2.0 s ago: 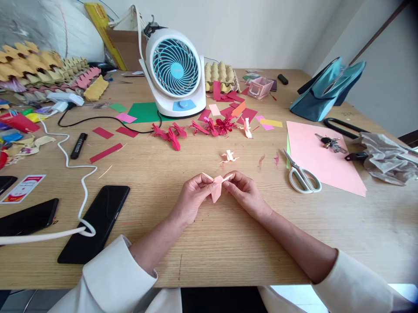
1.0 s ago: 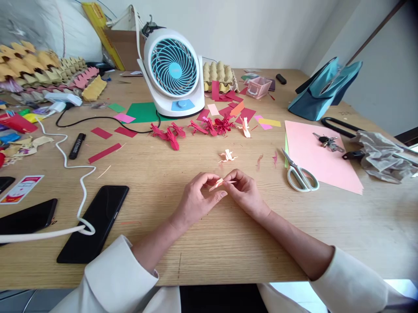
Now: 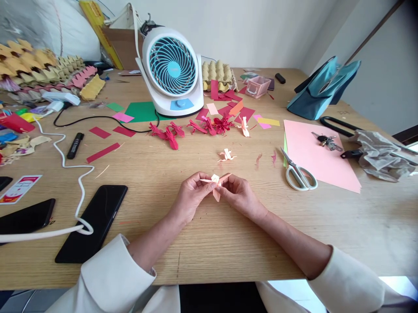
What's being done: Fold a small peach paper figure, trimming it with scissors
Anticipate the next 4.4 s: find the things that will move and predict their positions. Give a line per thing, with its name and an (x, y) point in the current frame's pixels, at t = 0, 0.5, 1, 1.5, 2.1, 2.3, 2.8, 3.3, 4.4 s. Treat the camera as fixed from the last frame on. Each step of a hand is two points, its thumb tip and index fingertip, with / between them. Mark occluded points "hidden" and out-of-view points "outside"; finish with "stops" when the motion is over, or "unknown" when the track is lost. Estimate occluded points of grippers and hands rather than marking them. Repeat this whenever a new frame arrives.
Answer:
peach folded paper figure: (216, 185) (214, 191) (216, 190) (216, 188) (211, 188) (210, 190) (217, 201) (216, 202) (214, 188)
left hand: (219, 183)/(215, 182) (221, 190)/(216, 191) (219, 185)/(213, 189) (220, 183)/(212, 189) (213, 178)/(204, 185) (212, 179)/(203, 186) (222, 191)/(217, 199) (222, 193)/(215, 199) (220, 189)/(220, 189)
right hand: (214, 186)/(218, 188) (214, 193)/(219, 197) (211, 194)/(223, 202) (210, 199)/(228, 201) (214, 208)/(226, 214) (220, 189)/(225, 196) (220, 189)/(217, 189) (218, 189)/(220, 190) (220, 188)/(224, 191)

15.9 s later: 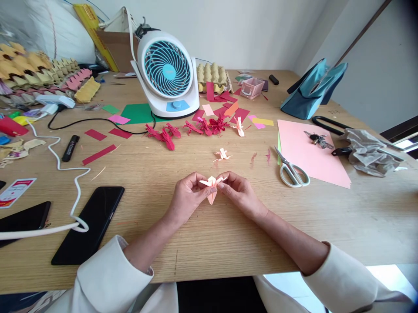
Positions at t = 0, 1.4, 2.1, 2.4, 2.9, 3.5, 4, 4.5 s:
peach folded paper figure: (212, 187) (213, 186) (213, 191) (212, 195) (214, 198) (212, 200) (209, 198) (209, 191)
left hand: (218, 187)/(209, 187) (211, 184)/(209, 186) (214, 186)/(213, 188) (215, 187)/(212, 190) stops
right hand: (217, 184)/(217, 185) (216, 184)/(216, 187) (213, 190)/(218, 194) (218, 185)/(215, 178) (218, 186)/(220, 186) (217, 191)/(218, 191) (217, 188)/(222, 191) (217, 184)/(221, 194)

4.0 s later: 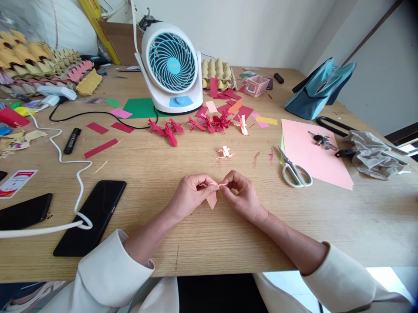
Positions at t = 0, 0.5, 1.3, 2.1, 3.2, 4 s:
peach folded paper figure: (212, 196) (212, 188) stops

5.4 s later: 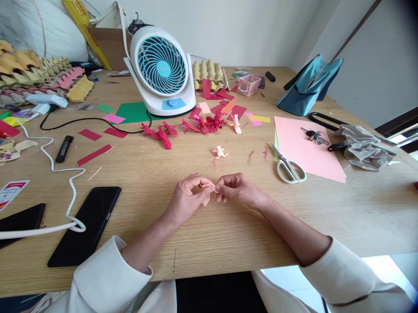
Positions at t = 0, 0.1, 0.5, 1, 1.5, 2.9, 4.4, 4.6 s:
peach folded paper figure: (207, 194) (207, 194) (207, 191) (208, 189) (207, 190) (206, 189) (212, 184) (211, 185)
left hand: (214, 187)/(212, 193) (213, 186)/(212, 191) (215, 189)/(215, 191) (214, 188)/(215, 190) (215, 189)/(213, 192) (213, 186)/(210, 193) (214, 185)/(207, 184) (214, 186)/(210, 187)
right hand: (212, 188)/(215, 196) (212, 188)/(215, 195) (210, 190)/(217, 195) (211, 189)/(218, 193) (215, 190)/(219, 195) (216, 185)/(219, 190) (211, 183)/(216, 186) (211, 185)/(216, 185)

